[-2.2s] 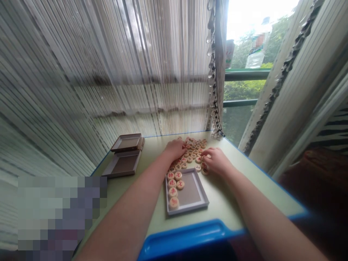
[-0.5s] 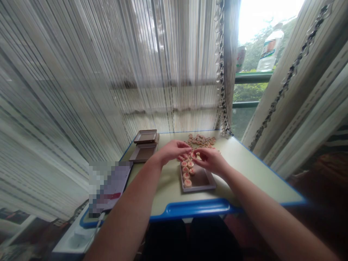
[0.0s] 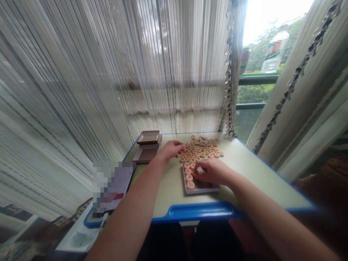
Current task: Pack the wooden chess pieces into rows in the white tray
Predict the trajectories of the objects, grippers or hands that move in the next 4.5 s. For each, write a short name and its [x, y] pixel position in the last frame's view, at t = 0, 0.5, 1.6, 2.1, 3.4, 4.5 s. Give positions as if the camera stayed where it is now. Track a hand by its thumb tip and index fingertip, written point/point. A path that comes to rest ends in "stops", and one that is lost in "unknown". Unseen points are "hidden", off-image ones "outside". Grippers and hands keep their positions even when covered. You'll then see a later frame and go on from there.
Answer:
left hand: [186, 146]/[185, 148] [189, 148]/[187, 150] [187, 152]/[183, 154] [188, 155]/[185, 156] [186, 154]/[192, 151] [188, 152]/[186, 150]
right hand: [196, 176]/[196, 174] [196, 176]/[197, 172] [199, 176]/[200, 176] [198, 176]/[200, 177] [199, 176]/[200, 176] [204, 158]/[204, 159]

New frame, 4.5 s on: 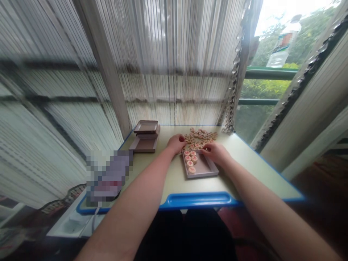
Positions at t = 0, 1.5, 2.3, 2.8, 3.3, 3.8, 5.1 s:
round wooden chess piece: [202, 149] [201, 157] [199, 163] [199, 162] [198, 162] stops
left hand: [187, 143]/[185, 141] [185, 146]/[186, 148] [184, 146]/[185, 149] [185, 146]/[186, 149] [184, 146]/[185, 149] [183, 145]/[186, 148] [191, 148]/[195, 152]
right hand: [202, 149]/[203, 151] [201, 157]/[203, 157] [203, 164]/[204, 162] [200, 163]/[202, 162] [202, 164]/[200, 162] [201, 164]/[200, 162] [203, 160]/[199, 161]

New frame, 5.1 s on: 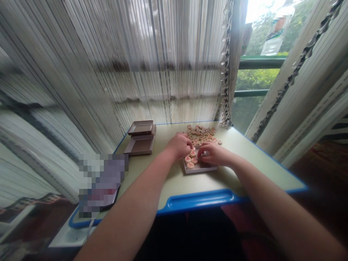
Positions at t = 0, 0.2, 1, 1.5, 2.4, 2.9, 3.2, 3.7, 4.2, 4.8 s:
left hand: [188, 147]/[193, 150] [190, 149]/[193, 151] [193, 150]/[190, 152] [187, 144]/[188, 146] [190, 141]/[190, 147] [189, 137]/[190, 146] [187, 135]/[188, 146] [184, 132]/[187, 141] [187, 133]/[188, 141] [188, 133]/[188, 141]
right hand: [202, 158]/[198, 160] [205, 154]/[197, 158] [195, 156]/[194, 153] [194, 156]/[194, 154] [198, 149]/[196, 150] [197, 152]/[194, 152] [198, 152]/[193, 151] [198, 152]/[193, 152] [196, 142]/[196, 145] [197, 141]/[197, 137]

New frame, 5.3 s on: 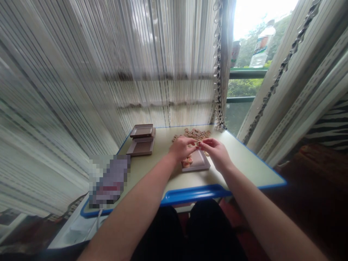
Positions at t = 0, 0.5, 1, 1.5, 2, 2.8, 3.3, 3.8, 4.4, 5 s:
left hand: [198, 148]/[197, 144] [201, 149]/[201, 144] [197, 155]/[197, 151] [191, 158]/[195, 150] [184, 156]/[190, 156] [174, 151]/[180, 151] stops
right hand: [200, 143]/[203, 142] [202, 146]/[202, 143] [198, 153]/[197, 151] [196, 156]/[195, 153] [191, 161]/[191, 160] [196, 159]/[194, 159] [196, 160]/[193, 161] [191, 162]/[190, 160] [191, 160]/[190, 157] [194, 159]/[193, 160]

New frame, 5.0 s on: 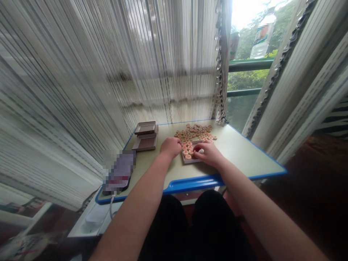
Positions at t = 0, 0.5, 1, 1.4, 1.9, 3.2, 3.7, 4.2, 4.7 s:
round wooden chess piece: hidden hidden hidden hidden hidden hidden [179, 135] [183, 132] [196, 154]
left hand: [179, 145]/[182, 146] [179, 145]/[182, 147] [179, 145]/[182, 146] [185, 145]/[190, 147] [185, 145]/[189, 148] [173, 134]/[176, 133] [177, 136]/[179, 136] [177, 133]/[177, 134] [185, 131]/[185, 132]
right hand: [195, 152]/[194, 153] [192, 155]/[193, 153] [192, 153]/[194, 151] [192, 152]/[192, 149] [192, 152]/[192, 149] [181, 138]/[180, 137] [180, 138]/[180, 137] [185, 134]/[184, 132] [200, 154]/[197, 153]

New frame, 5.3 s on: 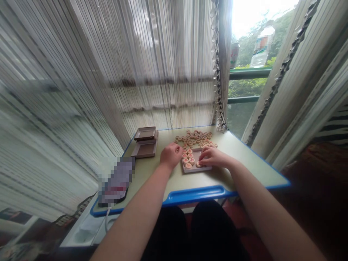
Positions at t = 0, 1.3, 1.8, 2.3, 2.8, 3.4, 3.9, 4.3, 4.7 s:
round wooden chess piece: hidden hidden hidden hidden hidden hidden [177, 145] [180, 140] [184, 140]
left hand: [181, 148]/[181, 150] [182, 149]/[182, 152] [183, 150]/[183, 153] [186, 163]/[186, 151] [177, 152]/[177, 148] [178, 145]/[177, 145] [179, 146]/[178, 146] [182, 139]/[180, 139] [187, 139]/[184, 140]
right hand: [199, 162]/[199, 162] [198, 166]/[198, 161] [196, 162]/[197, 160] [192, 167]/[190, 167] [191, 165]/[190, 164] [194, 158]/[191, 156] [189, 145]/[186, 145] [193, 143]/[192, 144] [187, 146]/[185, 140]

